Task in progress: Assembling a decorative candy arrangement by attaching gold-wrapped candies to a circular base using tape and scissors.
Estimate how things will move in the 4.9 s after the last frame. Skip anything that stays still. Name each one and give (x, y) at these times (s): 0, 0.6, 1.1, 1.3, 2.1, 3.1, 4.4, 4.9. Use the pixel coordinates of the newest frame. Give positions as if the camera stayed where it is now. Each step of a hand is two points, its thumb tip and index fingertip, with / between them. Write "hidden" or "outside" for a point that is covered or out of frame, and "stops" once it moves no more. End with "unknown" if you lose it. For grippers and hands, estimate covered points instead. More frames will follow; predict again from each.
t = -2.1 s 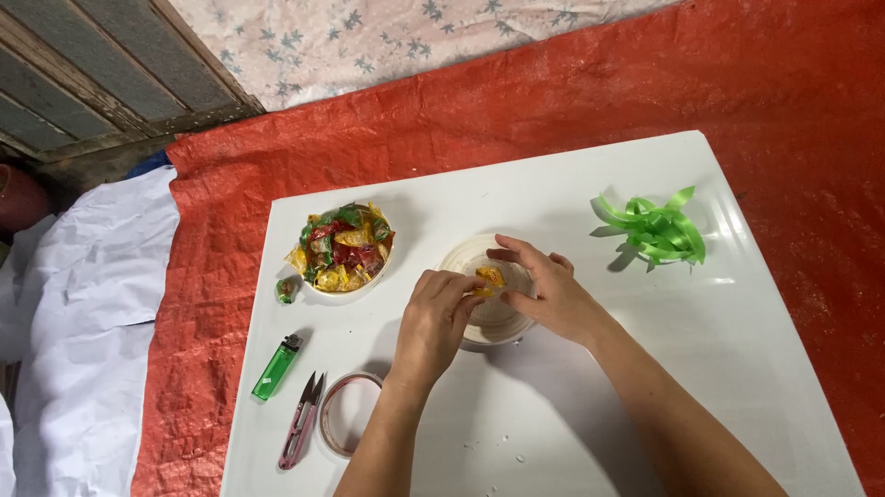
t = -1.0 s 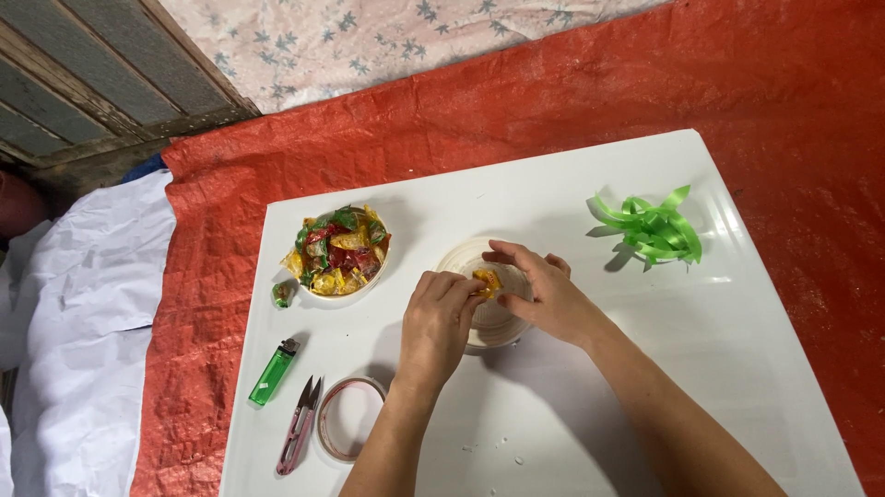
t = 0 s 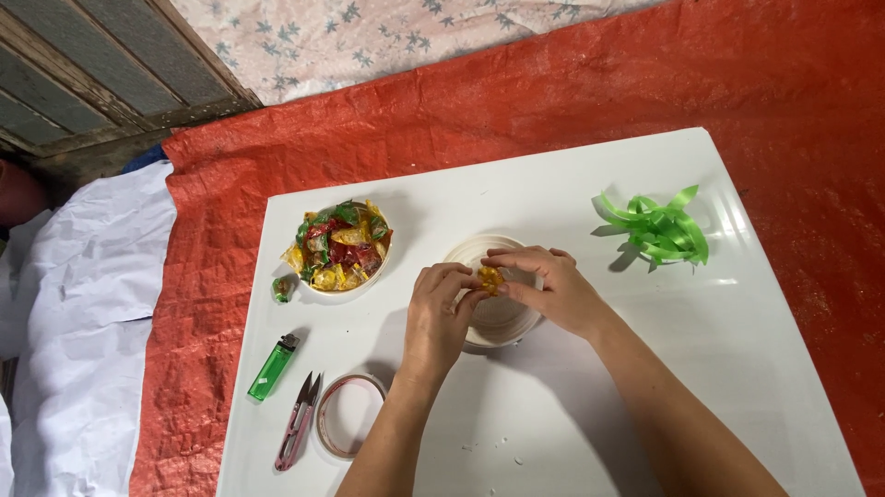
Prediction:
left hand: (483, 292)/(476, 286) (487, 289)/(485, 284) (485, 286)/(481, 279) (488, 284)/(482, 258) (484, 287)/(467, 257) (477, 290)/(470, 279) (485, 284)/(480, 282) (466, 290)/(460, 275)
right hand: (492, 286)/(485, 259) (498, 277)/(494, 261) (494, 284)/(492, 264) (498, 282)/(492, 261) (499, 288)/(496, 248) (501, 288)/(500, 252) (500, 281)/(503, 270) (504, 280)/(502, 272)

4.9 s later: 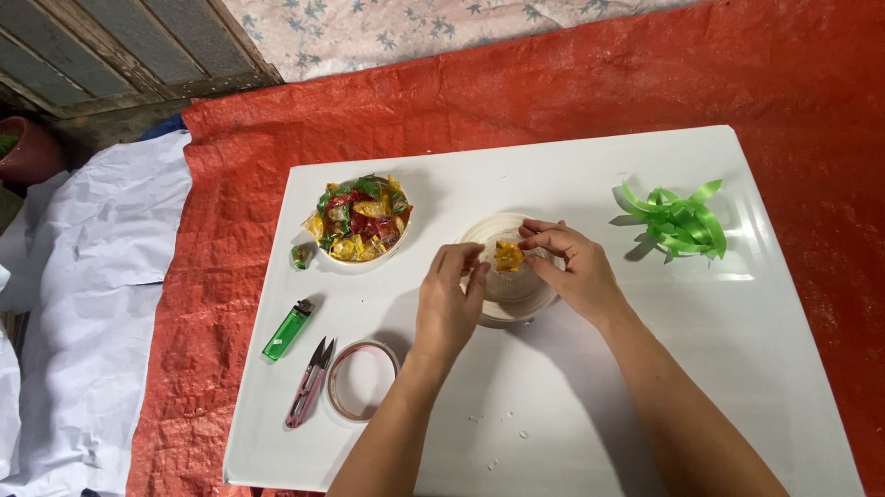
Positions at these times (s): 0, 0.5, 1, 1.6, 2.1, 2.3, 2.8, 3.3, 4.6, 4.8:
left hand: (484, 265)/(479, 251) (345, 333)/(363, 316) (501, 256)/(506, 244) (501, 253)/(504, 252) (508, 260)/(502, 236) (507, 257)/(504, 235) (510, 256)/(511, 236) (509, 254)/(512, 237) (509, 257)/(509, 255) (506, 258)/(506, 251)
right hand: (522, 259)/(520, 251) (530, 253)/(523, 243) (513, 264)/(517, 231) (512, 264)/(514, 235) (518, 250)/(512, 228) (516, 247)/(513, 234) stops

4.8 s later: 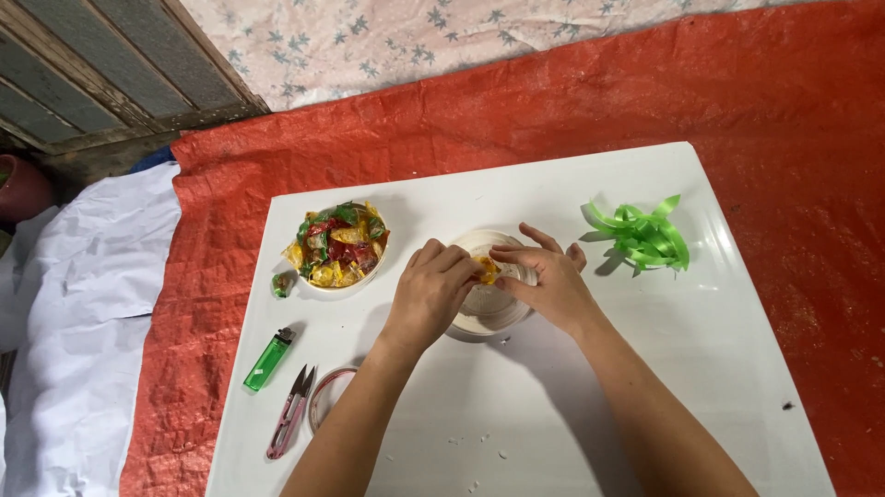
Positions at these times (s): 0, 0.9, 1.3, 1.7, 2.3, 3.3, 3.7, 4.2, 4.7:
roll of clear tape: (335, 400) (335, 400) (380, 396) (420, 302) (422, 311) (399, 276) (424, 274) stops
left hand: (478, 279)/(478, 272) (340, 386)/(334, 358) (362, 369)/(362, 365) (426, 338)/(416, 314) (452, 350)/(458, 329) (449, 279)/(445, 279) (471, 280)/(466, 282) stops
right hand: (491, 279)/(490, 257) (510, 267)/(499, 252) (533, 259)/(517, 251) (483, 303)/(463, 290) (470, 316)/(472, 313) (511, 280)/(497, 239) (491, 278)/(482, 247) (491, 282)/(481, 247) (481, 284)/(480, 254)

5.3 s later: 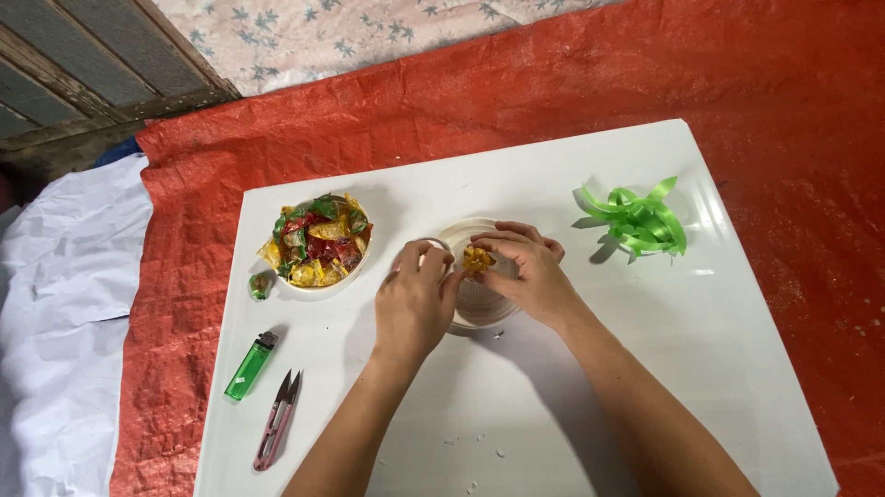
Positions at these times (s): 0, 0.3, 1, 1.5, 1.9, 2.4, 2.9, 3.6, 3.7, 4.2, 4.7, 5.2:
roll of clear tape: (425, 264) (420, 267) (414, 250) (415, 247) (420, 251) (424, 253) (425, 253) (430, 256) (432, 256) (429, 258) stops
left hand: (462, 271)/(446, 264) (451, 279)/(445, 265) (459, 259)/(453, 257) (461, 255)/(451, 230) (459, 264)/(447, 246) (464, 263)/(460, 261) (468, 271)/(464, 260) (464, 271)/(460, 270) (465, 271)/(459, 268) (469, 268)/(460, 253) (463, 268)/(463, 266) (464, 271)/(457, 269)
right hand: (470, 276)/(470, 249) (472, 275)/(471, 249) (470, 276)/(472, 251) (476, 274)/(474, 247) (473, 278)/(475, 241) (479, 280)/(475, 248) (472, 286)/(476, 255) (467, 288)/(471, 264) (467, 289)/(470, 264) (476, 290)/(478, 260) (477, 291)/(476, 261) (469, 300)/(478, 249)

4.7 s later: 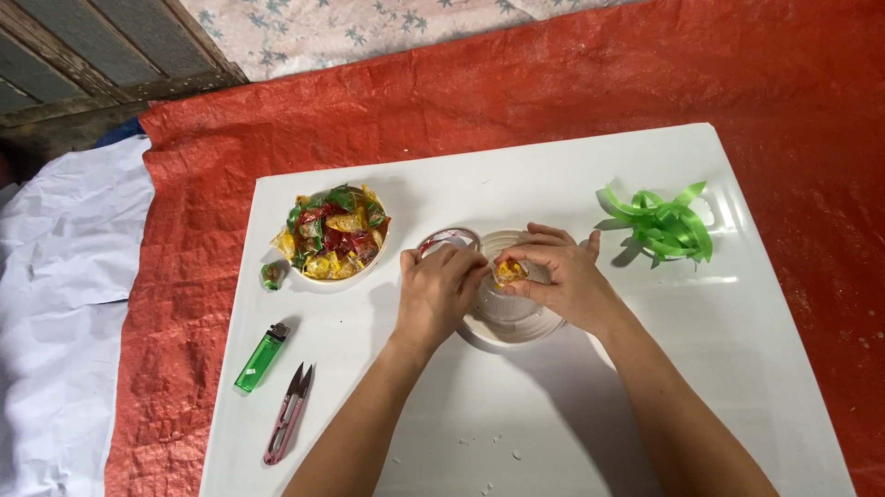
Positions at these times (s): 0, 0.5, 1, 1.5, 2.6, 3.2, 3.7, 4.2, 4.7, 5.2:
gold-wrapped candy: (509, 271) (509, 273) (511, 267) (510, 274) (520, 271) (516, 279) (520, 272) (520, 276) stops
round white base with clear plastic cup: (512, 289) (511, 286) (514, 281) (513, 286) (521, 284) (516, 293) (521, 289) (521, 293) (527, 294) (527, 298)
roll of clear tape: (448, 254) (446, 257) (447, 257) (453, 257) (459, 263) (457, 266) (458, 265) (454, 268) (454, 277) (454, 277)
pink thread snips: (288, 416) (288, 416) (288, 416) (288, 416) (288, 416) (288, 416) (288, 416) (288, 416) (288, 416) (316, 397)
left hand: (484, 268)/(484, 265) (485, 270)/(479, 268) (486, 273)/(483, 271) (490, 274)/(487, 273) (494, 280)/(493, 272) (495, 281)/(492, 271) (498, 278)/(494, 269) (495, 279)/(489, 276) (333, 417)/(290, 370) (314, 421)/(313, 388)
right hand: (500, 292)/(499, 261) (491, 301)/(501, 249) (505, 285)/(502, 251) (496, 285)/(497, 269) (510, 290)/(509, 265) (506, 301)/(499, 255) (511, 298)/(513, 254) (506, 298)/(509, 270) (519, 305)/(507, 262) (525, 304)/(512, 266)

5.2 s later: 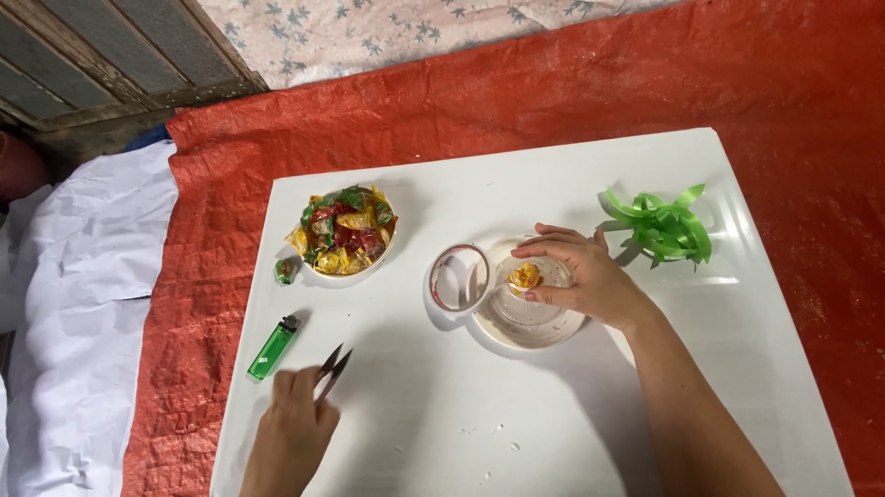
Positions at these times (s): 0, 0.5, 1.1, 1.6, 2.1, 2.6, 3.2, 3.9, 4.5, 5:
roll of clear tape: (459, 277) (459, 277) (459, 277) (459, 277) (459, 277) (457, 271) (353, 381) (315, 407) stops
pink thread snips: (325, 380) (529, 291) hidden hidden (513, 284) (485, 288) (350, 429) (422, 381) (379, 402) (379, 402)
left hand: (323, 408)/(322, 377) (473, 279)/(467, 284) (492, 283)/(481, 300) (505, 272)/(493, 286) (497, 302)/(476, 273) (489, 294)/(475, 299) (335, 435)/(342, 421) (432, 392)/(414, 375) (499, 270)/(497, 271) (505, 273)/(501, 274)

